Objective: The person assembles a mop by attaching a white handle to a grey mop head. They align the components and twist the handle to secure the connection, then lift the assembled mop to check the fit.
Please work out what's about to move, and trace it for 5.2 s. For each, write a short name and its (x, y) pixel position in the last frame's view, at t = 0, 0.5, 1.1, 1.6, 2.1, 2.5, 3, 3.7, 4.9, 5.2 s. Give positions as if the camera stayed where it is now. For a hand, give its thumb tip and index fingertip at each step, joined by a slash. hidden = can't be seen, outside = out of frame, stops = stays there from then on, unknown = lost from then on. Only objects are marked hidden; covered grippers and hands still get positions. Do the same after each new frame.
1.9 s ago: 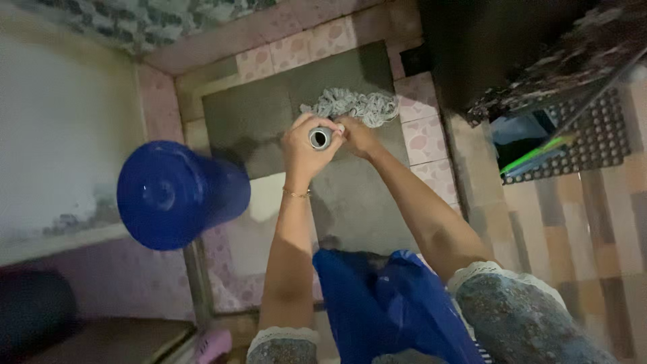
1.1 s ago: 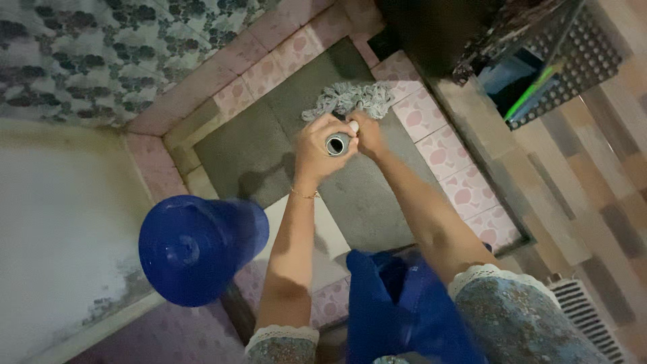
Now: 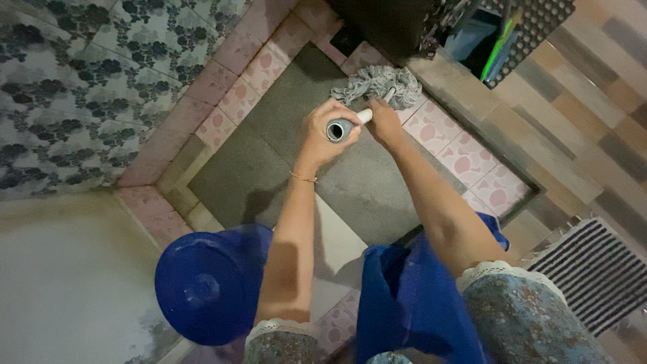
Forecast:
string mop with white handle: (374, 98) (371, 97) (373, 94) (367, 97) (353, 104) (322, 116) (288, 148) (270, 163) (275, 150) (280, 131)
left hand: (358, 130)/(354, 120) (359, 124)/(350, 97) (353, 108)/(339, 91) (335, 104)/(321, 93) (312, 105)/(299, 103) (304, 136)/(291, 131) (271, 175)/(260, 173) (245, 191)/(234, 188) (272, 180)/(263, 183) (292, 162)/(283, 164)
right hand: (364, 120)/(368, 108) (362, 119)/(367, 107) (351, 116)/(352, 103) (336, 115)/(339, 105) (324, 120)/(333, 109) (302, 133)/(306, 125) (278, 164)/(281, 156) (260, 185)/(261, 175) (271, 171)/(270, 160) (285, 147)/(285, 140)

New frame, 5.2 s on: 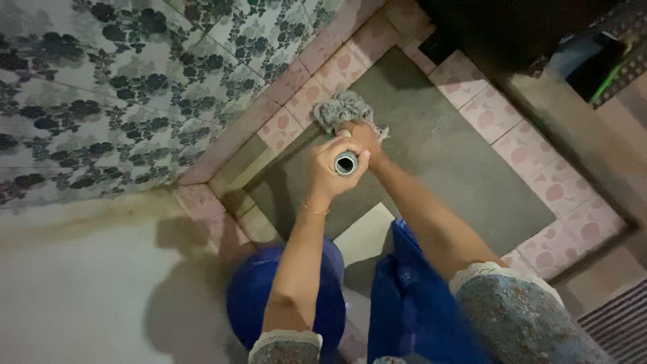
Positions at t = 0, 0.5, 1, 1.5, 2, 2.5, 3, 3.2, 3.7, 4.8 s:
string mop with white handle: (345, 121) (368, 99) (395, 88) (426, 94) (415, 122) (397, 133) (374, 142) (375, 141) (379, 120) (376, 142)
left hand: (367, 151)/(358, 153) (403, 129)/(394, 128) (413, 123)/(405, 122) (429, 149)/(424, 144) (414, 203)/(405, 187) (368, 188)/(373, 184) (371, 218)/(367, 204) (377, 220)/(371, 206) (377, 194)/(372, 182) (375, 240)/(367, 222)
right hand: (339, 140)/(340, 133) (365, 113)/(363, 105) (385, 107)/(388, 94) (409, 118)/(412, 101) (399, 146)/(399, 129) (375, 158)/(379, 156) (367, 179)/(371, 170) (366, 178)/(372, 173) (370, 167)/(377, 158) (362, 213)/(376, 194)

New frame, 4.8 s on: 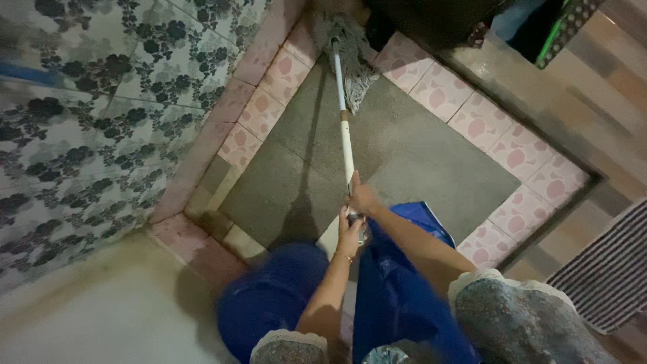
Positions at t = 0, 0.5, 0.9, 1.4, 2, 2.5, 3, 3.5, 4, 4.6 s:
string mop with white handle: (345, 117) (341, 106) (343, 90) (336, 98) (316, 119) (298, 143) (286, 148) (289, 145) (286, 155) (296, 158)
left hand: (364, 219)/(352, 203) (356, 204)/(344, 186) (351, 177)/(345, 163) (343, 174)/(331, 158) (336, 190)/(327, 175) (324, 203)/(318, 195) (289, 215)/(297, 198) (321, 214)/(295, 198) (291, 215)/(287, 212) (262, 208)/(261, 206)
right hand: (345, 194)/(356, 171) (341, 179)/(352, 154) (341, 148)/(352, 132) (335, 150)/(340, 141) (326, 167)/(329, 160) (312, 187)/(312, 185) (314, 183)/(300, 166) (300, 174)/(290, 153) (290, 180)/(286, 165) (279, 179)/(278, 165)

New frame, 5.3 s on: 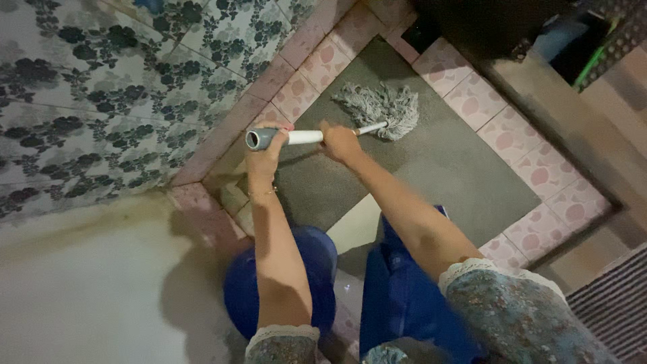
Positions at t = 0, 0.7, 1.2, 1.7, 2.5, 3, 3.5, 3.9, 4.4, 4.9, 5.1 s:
string mop with white handle: (354, 132) (355, 142) (369, 133) (425, 130) (459, 125) (451, 123) (407, 103) (388, 109) (371, 114) (352, 115) (352, 116)
left hand: (284, 132)/(282, 129) (309, 148)/(301, 154) (331, 139)/(320, 144) (390, 136)/(377, 140) (438, 154)/(424, 152) (419, 156)/(410, 159) (411, 168)/(401, 172) (389, 168)/(380, 170) (352, 169)/(340, 169) (372, 185)/(360, 189) (365, 184)/(352, 188)
right hand: (322, 146)/(325, 135) (353, 149)/(354, 140) (363, 140)/(362, 129) (409, 138)/(416, 128) (426, 138)/(431, 127) (412, 142)/(418, 127) (382, 130)/(382, 117) (371, 134)/(374, 117) (340, 142)/(361, 121) (340, 147)/(351, 120) (342, 138)/(345, 122)

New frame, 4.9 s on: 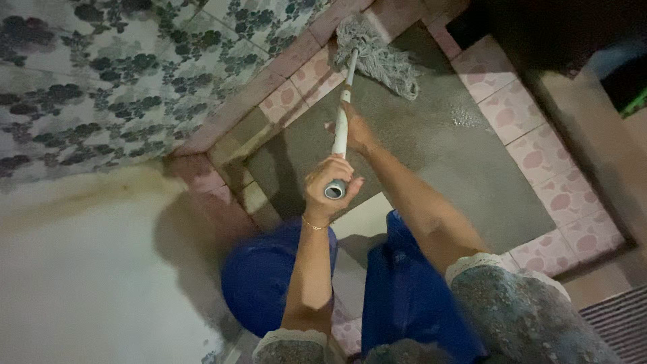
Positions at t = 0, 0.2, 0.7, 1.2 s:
string mop with white handle: (346, 96) (346, 97) (341, 108) (331, 122)
left hand: (361, 176)/(347, 179) (353, 174)/(339, 177) (334, 196)/(333, 188) (335, 192)/(340, 202)
right hand: (328, 128)/(343, 101) (331, 119)/(336, 101) (327, 130)/(340, 108) (328, 144)/(332, 117)

